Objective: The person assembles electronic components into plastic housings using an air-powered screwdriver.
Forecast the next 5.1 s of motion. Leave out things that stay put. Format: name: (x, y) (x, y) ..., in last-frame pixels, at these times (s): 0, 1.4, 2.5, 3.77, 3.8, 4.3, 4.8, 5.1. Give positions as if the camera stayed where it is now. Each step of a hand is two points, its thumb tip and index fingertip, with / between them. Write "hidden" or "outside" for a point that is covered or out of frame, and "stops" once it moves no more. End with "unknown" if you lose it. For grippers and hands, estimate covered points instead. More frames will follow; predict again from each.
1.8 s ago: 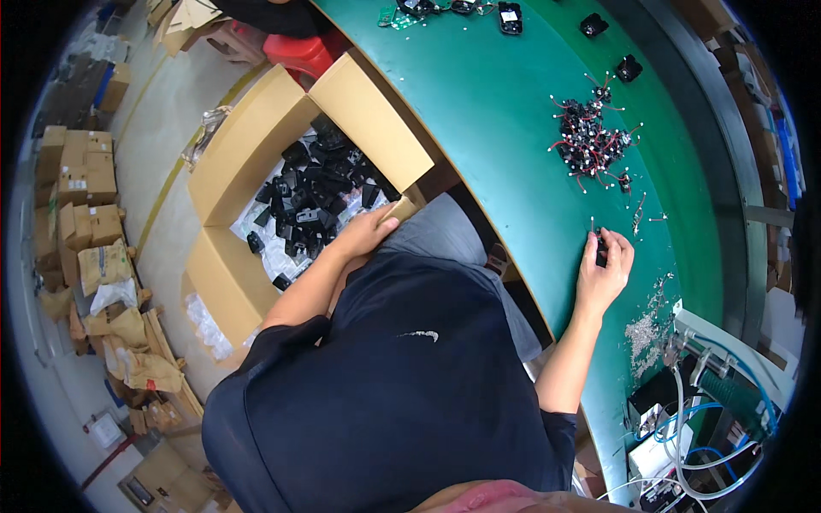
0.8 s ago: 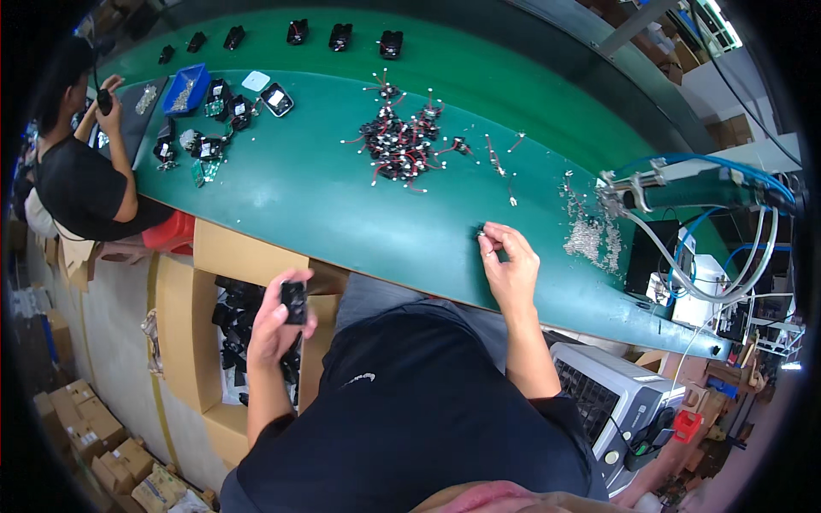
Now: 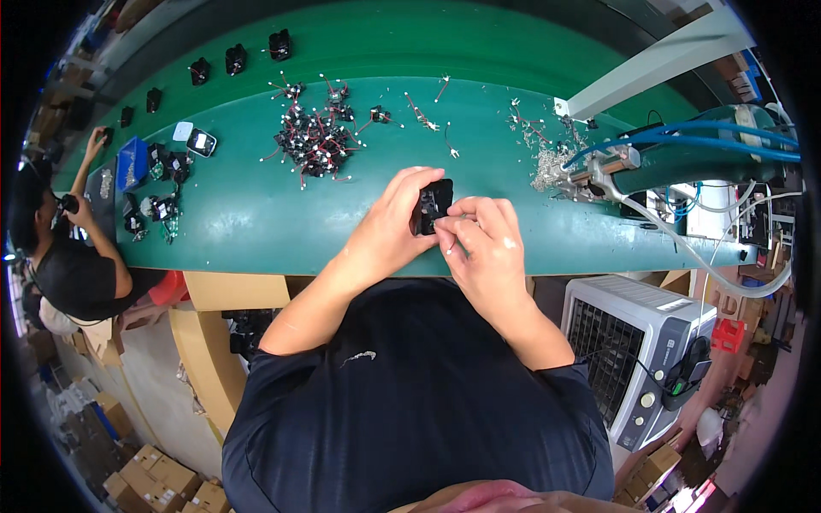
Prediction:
black plastic housing: (434, 205) (450, 201) (453, 203) (450, 212) (449, 211) (449, 210) (449, 211) (407, 112)
green air-powered screwdriver: (686, 156) (686, 156) (611, 155) (584, 146) (584, 145) (586, 145) (574, 129) (741, 171)
small circuit board with wires: (434, 215) (450, 209) hidden hidden hidden hidden hidden hidden
left hand: (439, 229)/(440, 170) (458, 233)/(454, 174) (463, 239)/(459, 178) (463, 241)/(462, 182) (463, 241)/(462, 182) (462, 241)/(461, 182) (462, 239)/(460, 178) (406, 139)/(407, 82)
right hand: (446, 234)/(447, 223) (675, 180)/(691, 143) (675, 235)/(560, 100) (648, 207)/(525, 92) (650, 207)/(528, 91) (651, 208)/(532, 86) (651, 192)/(529, 82) unknown

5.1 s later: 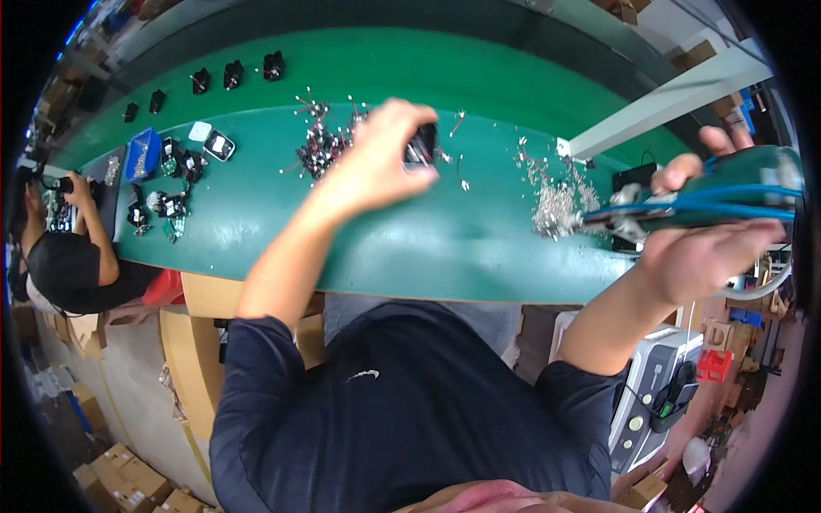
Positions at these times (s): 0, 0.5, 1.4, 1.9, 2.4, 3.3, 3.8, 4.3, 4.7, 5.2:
black plastic housing: (419, 145) (316, 66) (300, 76) stops
black plastic housing: hidden hidden hidden hidden (384, 256) (407, 241) (411, 238) (416, 239) (432, 244) (446, 244)
green air-powered screwdriver: (718, 195) (663, 176) stops
left hand: (415, 170)/(420, 116) (316, 82)/(312, 43) (293, 333)/(272, 320) (263, 336)/(245, 329) (385, 275)/(383, 224) (422, 268)/(404, 212) (424, 265)/(408, 210) (428, 270)/(416, 210) (438, 274)/(435, 216) (445, 272)/(452, 218)
right hand: (769, 226)/(725, 123) (507, 212)/(531, 188) (440, 223)/(443, 216) (459, 244)/(450, 228) (456, 248)/(447, 234) (446, 249)/(460, 235) (452, 245)/(455, 233) (466, 249)/(464, 239) (440, 262)/(441, 251) (447, 260)/(448, 251)

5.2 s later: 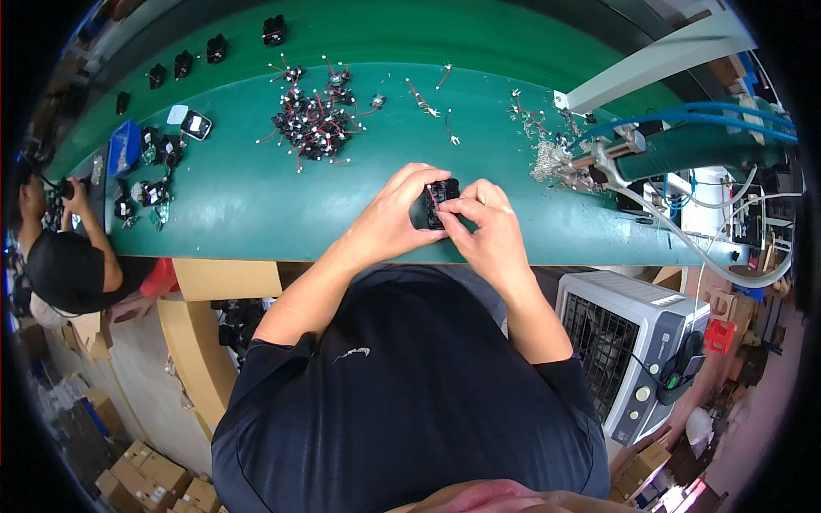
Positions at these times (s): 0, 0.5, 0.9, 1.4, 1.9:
green air-powered screwdriver: (680, 150) (680, 150) (680, 150) (619, 147) (613, 154)
left hand: (442, 233)/(447, 174) (446, 222)/(463, 173) (453, 225)/(458, 167) (458, 231)/(459, 169) (458, 232)/(459, 172)
right hand: (443, 220)/(443, 211) (456, 210)/(458, 204) (670, 85)/(677, 71) (720, 210)/(624, 71) (684, 226)/(577, 90)

